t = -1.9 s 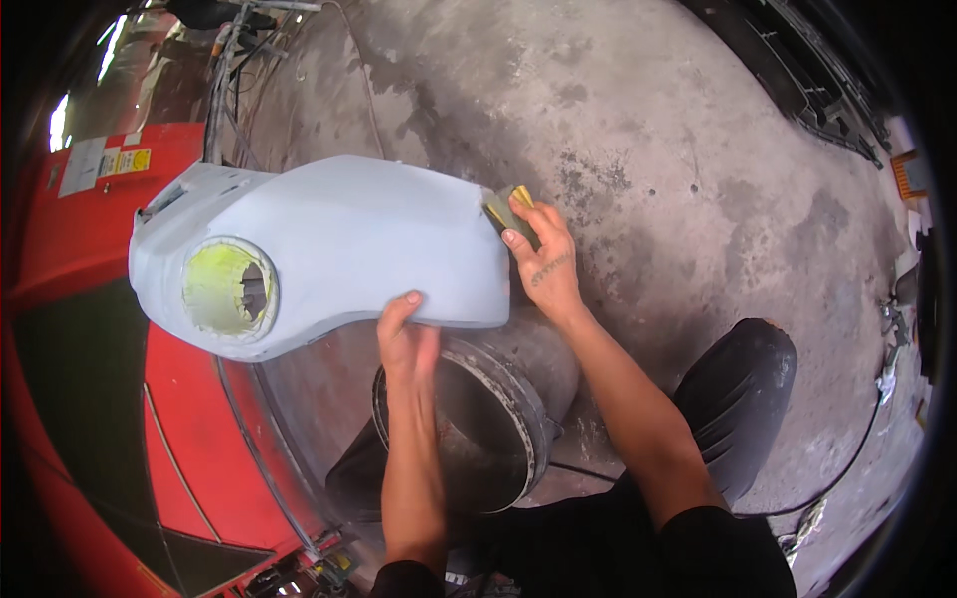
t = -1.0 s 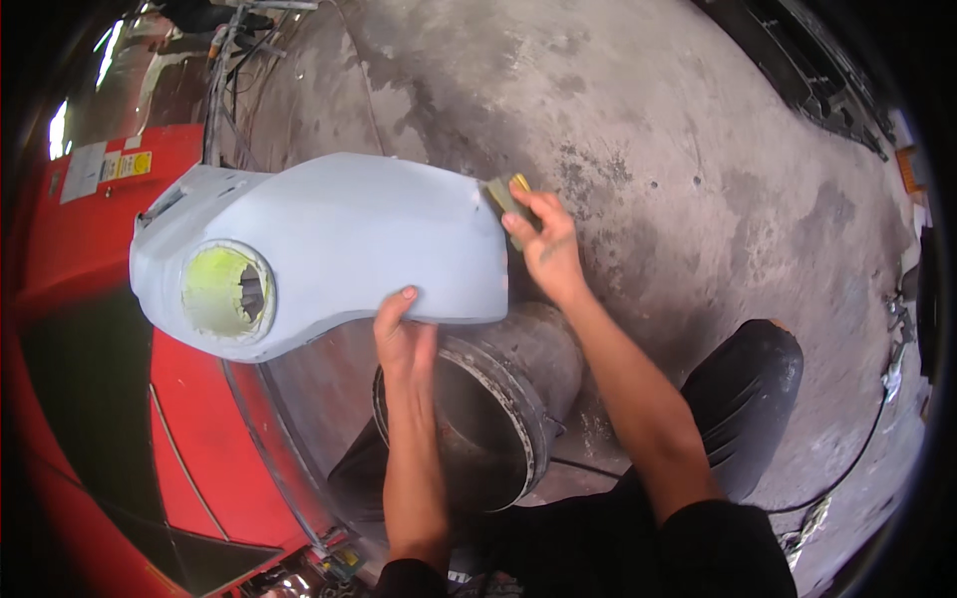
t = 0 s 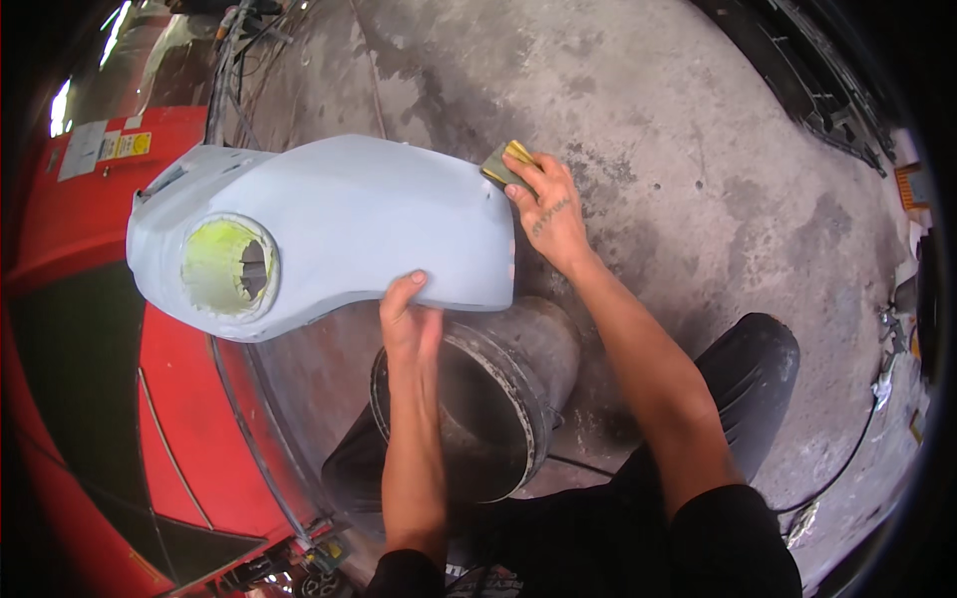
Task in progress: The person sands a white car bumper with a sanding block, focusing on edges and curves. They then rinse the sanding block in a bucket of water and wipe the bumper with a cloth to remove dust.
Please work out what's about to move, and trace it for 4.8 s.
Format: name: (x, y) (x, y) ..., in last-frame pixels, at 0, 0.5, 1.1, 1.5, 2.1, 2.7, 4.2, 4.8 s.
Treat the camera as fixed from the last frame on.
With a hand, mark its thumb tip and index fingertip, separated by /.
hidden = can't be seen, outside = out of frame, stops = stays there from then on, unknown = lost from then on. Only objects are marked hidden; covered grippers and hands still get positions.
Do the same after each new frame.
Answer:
yellow sanding block wrapped in grey sandpaper: (507, 166) (508, 167) (503, 158) (499, 184) (500, 189) (507, 179) (488, 154) (490, 163)
right hand: (514, 198)/(510, 167) (514, 199)/(509, 167) (510, 191)/(501, 162) (509, 201)/(502, 170) (508, 204)/(505, 173) (506, 179)/(494, 157) (499, 166)/(495, 146) (494, 169)/(487, 157)

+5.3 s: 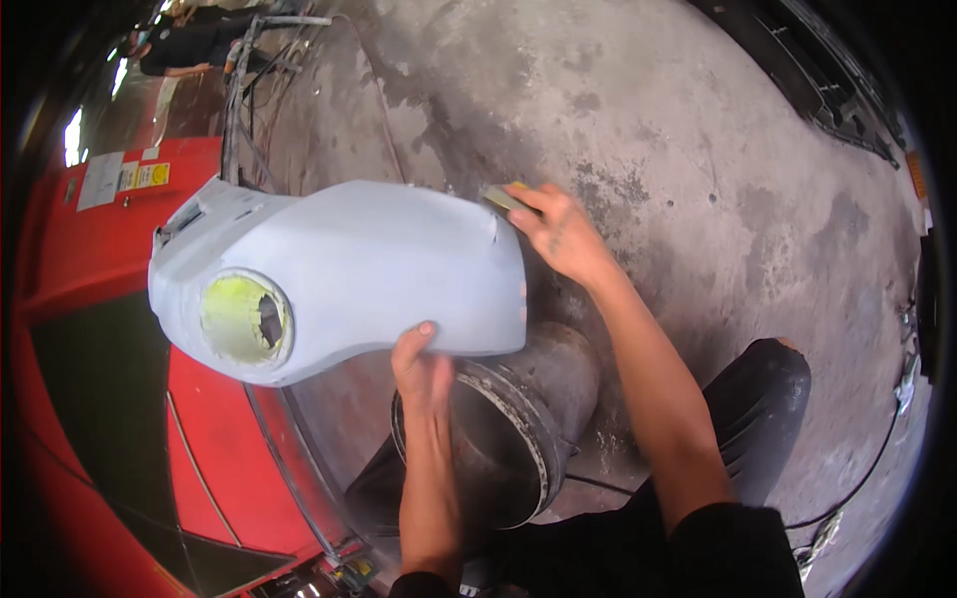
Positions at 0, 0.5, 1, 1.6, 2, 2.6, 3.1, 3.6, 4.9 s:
yellow sanding block wrapped in grey sandpaper: (508, 200) (517, 186) (519, 217) (518, 218) (512, 193) (518, 214) (536, 265) (534, 299) (460, 448)
left hand: (432, 325)/(432, 301) (432, 324)/(433, 302) (431, 325)/(434, 302) (446, 323)/(443, 306) (436, 322)/(434, 300) (427, 322)/(423, 296) (427, 310)/(429, 287) (428, 311)/(428, 291) (432, 305)/(437, 284)
right hand: (519, 207)/(516, 189) (520, 214)/(525, 185) (520, 230)/(518, 201) (516, 222)/(515, 204) (512, 193)/(506, 182) (529, 206)/(515, 196) (528, 285)/(545, 256) (531, 310)/(547, 284) (491, 477)/(476, 445)

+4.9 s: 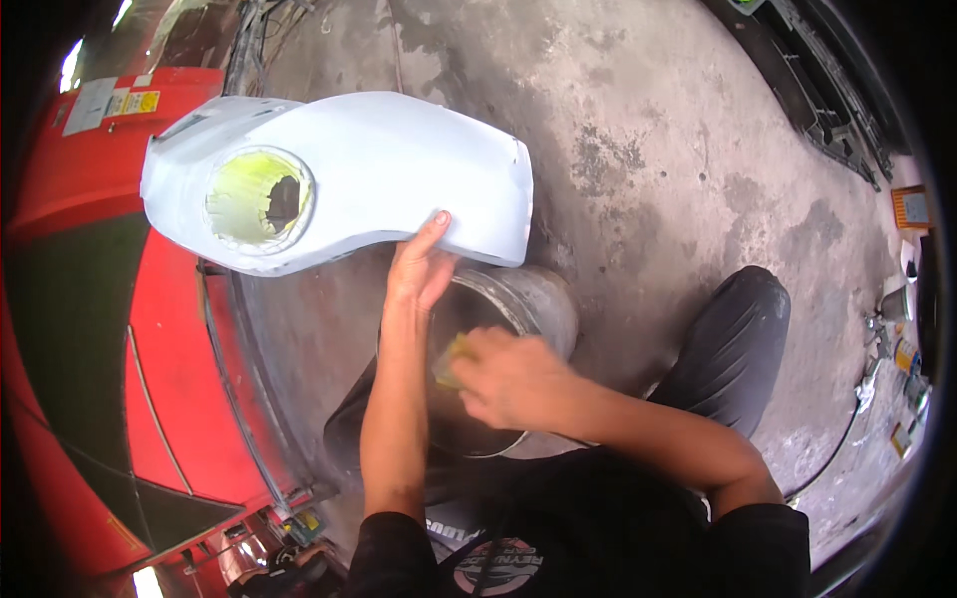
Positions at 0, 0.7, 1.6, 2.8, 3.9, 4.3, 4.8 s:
yellow sanding block wrapped in grey sandpaper: (455, 362) (527, 239) (534, 237) (538, 231) (546, 207) (540, 243) (546, 198)
right hand: (484, 394)/(471, 359) (529, 249)/(546, 225) (531, 244)/(549, 222) (534, 242)/(550, 226) (539, 243)/(554, 221) (537, 254)/(552, 232) (538, 237)/(551, 211)

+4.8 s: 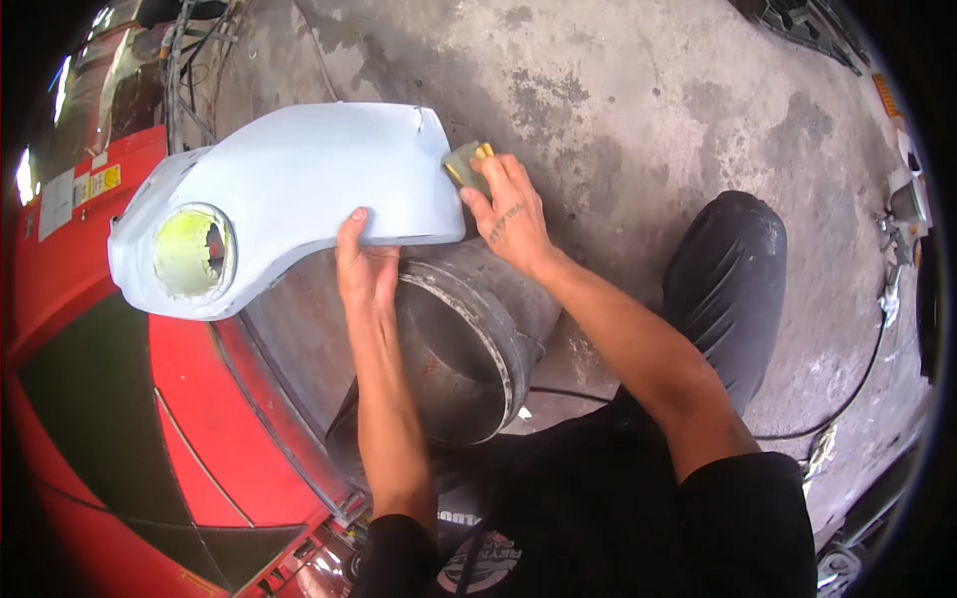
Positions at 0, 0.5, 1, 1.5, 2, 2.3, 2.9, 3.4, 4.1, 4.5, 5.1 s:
yellow sanding block wrapped in grey sandpaper: (468, 166) (468, 188) (468, 199) (468, 173) (468, 217) (460, 193) (463, 161) (471, 213) (474, 219) (461, 161) (467, 186)
right hand: (472, 209)/(477, 179) (469, 213)/(477, 183) (467, 216)/(477, 186) (469, 198)/(480, 169) (469, 234)/(477, 202) (467, 217)/(476, 190) (461, 187)/(476, 168) (468, 208)/(472, 199) (464, 224)/(476, 201) (470, 197)/(473, 166) (470, 223)/(473, 192)

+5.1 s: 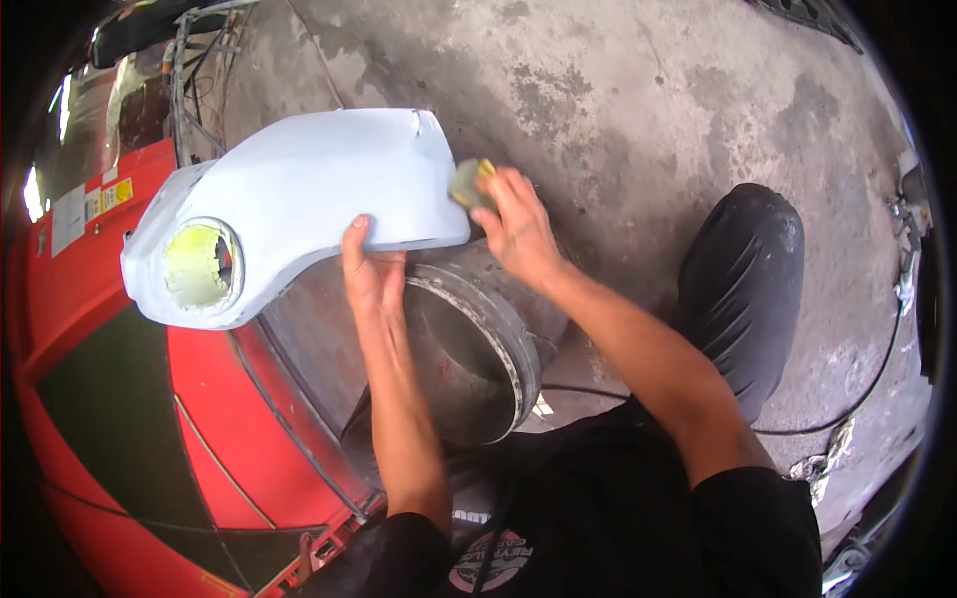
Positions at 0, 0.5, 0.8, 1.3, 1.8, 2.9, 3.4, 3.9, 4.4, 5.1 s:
yellow sanding block wrapped in grey sandpaper: (473, 185) (467, 201) (441, 127) (436, 103) (436, 111) (440, 105) (428, 104) (452, 113) (487, 118) (543, 128)
left hand: (360, 220)/(362, 203) (364, 221)/(364, 206) (368, 223)/(367, 207) (375, 221)/(374, 203) (380, 230)/(372, 210) (378, 228)/(372, 209) (371, 231)/(370, 212) (365, 234)/(364, 214) (371, 228)/(373, 207) (406, 241)/(404, 216)
right hand: (477, 222)/(479, 191) (475, 220)/(480, 192) (453, 157)/(452, 130) (441, 114)/(440, 92) (434, 110)/(428, 102) (429, 95)/(426, 96) (443, 113)/(436, 103) (470, 121)/(444, 92) (447, 125)/(413, 112) (529, 116)/(554, 104)

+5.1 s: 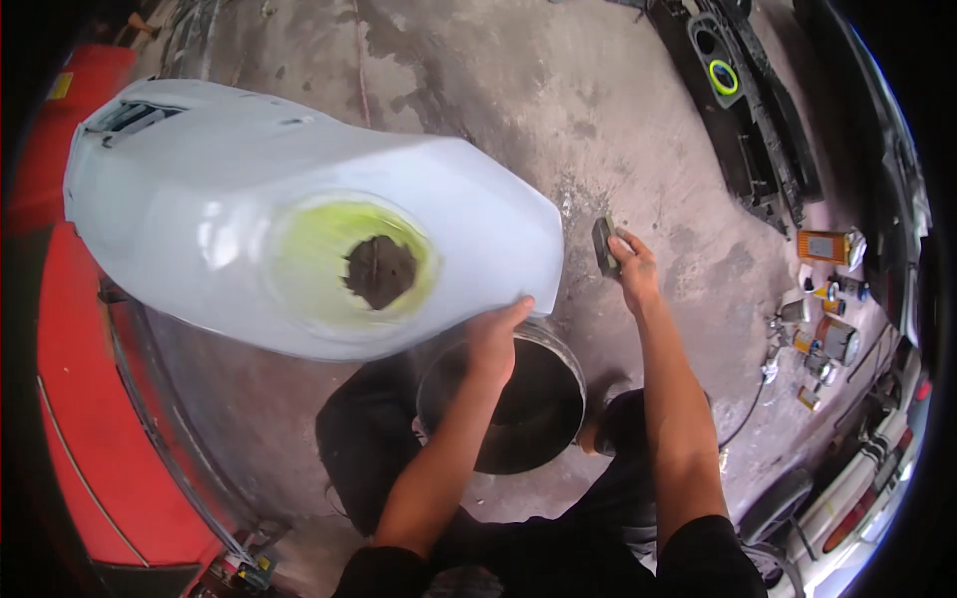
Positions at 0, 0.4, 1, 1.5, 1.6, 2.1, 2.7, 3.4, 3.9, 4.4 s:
yellow sanding block wrapped in grey sandpaper: (606, 247) (650, 291) (585, 220) (547, 216) (553, 213) (542, 220) (538, 218) (552, 217) (559, 220) (544, 220)
left hand: (527, 304)/(508, 278) (526, 333)/(505, 318) (508, 363)/(486, 326) (513, 371)/(484, 334) (513, 374)/(484, 337) (513, 370)/(488, 334) (513, 371)/(488, 334) (511, 368)/(487, 330) (508, 377)/(481, 337) (510, 368)/(487, 333)
right hand: (609, 239)/(613, 231) (654, 302)/(659, 278) (595, 234)/(585, 215) (563, 234)/(550, 210) (568, 231)/(556, 207) (562, 237)/(549, 212) (563, 237)/(548, 211) (569, 236)/(557, 210) (566, 238)/(557, 215) (559, 244)/(549, 214)

